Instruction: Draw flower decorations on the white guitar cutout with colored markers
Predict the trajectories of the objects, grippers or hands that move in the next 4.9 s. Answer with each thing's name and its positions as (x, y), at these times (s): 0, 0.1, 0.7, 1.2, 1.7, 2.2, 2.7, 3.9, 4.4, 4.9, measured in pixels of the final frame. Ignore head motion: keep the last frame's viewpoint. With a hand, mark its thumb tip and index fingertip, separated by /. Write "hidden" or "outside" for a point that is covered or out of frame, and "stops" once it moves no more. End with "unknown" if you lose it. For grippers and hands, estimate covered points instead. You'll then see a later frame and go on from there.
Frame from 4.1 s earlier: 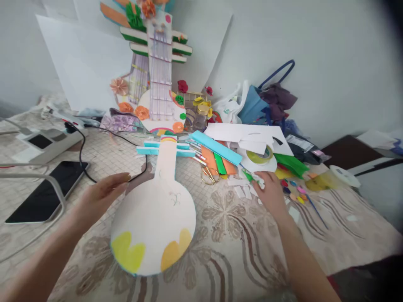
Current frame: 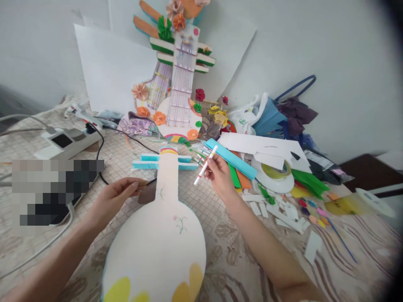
white marker with yellow tip: (205, 165) (199, 171) (191, 181) (195, 210) (193, 191) (200, 194) (200, 193) (203, 184) (208, 200) (206, 199)
small white marker cap: (215, 150) (210, 156) (172, 193) (175, 197) (171, 198) (175, 204) (176, 206) hidden (144, 177) (143, 178)
left hand: (143, 183)/(145, 183) (141, 181)/(143, 186) (172, 195)/(168, 205) (170, 199)/(177, 193) (170, 200)/(173, 200) (176, 205)/(171, 220) (178, 209)/(169, 220) (147, 176)/(138, 195) (149, 177)/(142, 195) (150, 177)/(147, 194)
right hand: (209, 158)/(209, 162) (202, 165)/(203, 169) (192, 178)/(190, 181) (178, 196)/(177, 199) (182, 195)/(179, 195) (188, 192)/(185, 202) (189, 190)/(189, 202) (194, 182)/(193, 186) (202, 199)/(200, 200) (206, 198)/(200, 198)

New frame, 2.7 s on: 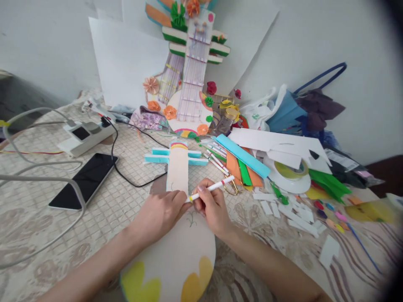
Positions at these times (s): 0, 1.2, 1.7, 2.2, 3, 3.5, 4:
white marker with yellow tip: (211, 188) (213, 179) (219, 196) (216, 195) (219, 197) (222, 200) (224, 202)
small white marker cap: (187, 200) hidden (155, 170) (154, 171) (152, 171) (152, 171) hidden
left hand: (188, 203)/(180, 213) (158, 169)/(150, 188) (160, 170)/(153, 188) (161, 170)/(157, 186) (163, 172)/(163, 182) (162, 172)/(161, 183) (154, 169)/(150, 186)
right hand: (200, 184)/(200, 197) (205, 177)/(203, 181) (212, 194)/(210, 195) (216, 194)/(210, 193) (221, 195)/(216, 197) (219, 195)/(220, 202) (226, 194)/(227, 206)

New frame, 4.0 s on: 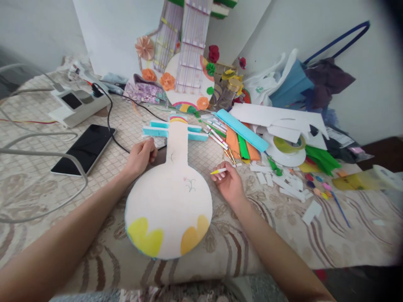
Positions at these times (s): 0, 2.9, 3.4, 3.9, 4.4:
white marker with yellow tip: (223, 169) (236, 166) (226, 158) (224, 158) (223, 158)
left hand: (153, 138)/(150, 154) (166, 155)/(161, 157) (160, 142)/(161, 152) (157, 140)/(161, 153) (159, 140)/(160, 156)
right hand: (224, 162)/(225, 173) (237, 165)/(222, 154) (229, 148)/(224, 156) (223, 154)/(224, 157) (224, 154)/(222, 156)

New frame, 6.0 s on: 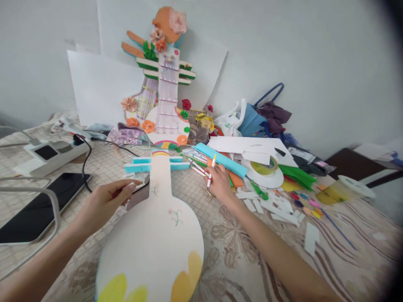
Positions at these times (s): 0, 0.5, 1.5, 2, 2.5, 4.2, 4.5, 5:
white marker with yellow tip: (212, 170) (211, 174) (210, 178) (208, 181) (207, 181) (204, 190) (201, 196) (201, 195)
small white marker cap: (132, 185) (132, 187) hidden hidden (125, 187) hidden (130, 194) (130, 192)
right hand: (208, 177)/(204, 173) (207, 180)/(204, 177) (206, 175)/(201, 176) (201, 179)/(202, 181) (200, 179)/(200, 181) (196, 188)/(192, 186) (192, 196)/(187, 193) (193, 193)/(186, 191)

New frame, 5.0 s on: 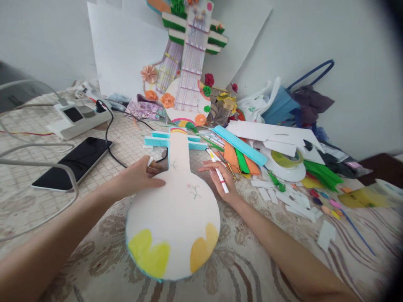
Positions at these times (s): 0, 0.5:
left hand: (168, 182)/(160, 170) (164, 169)/(154, 167)

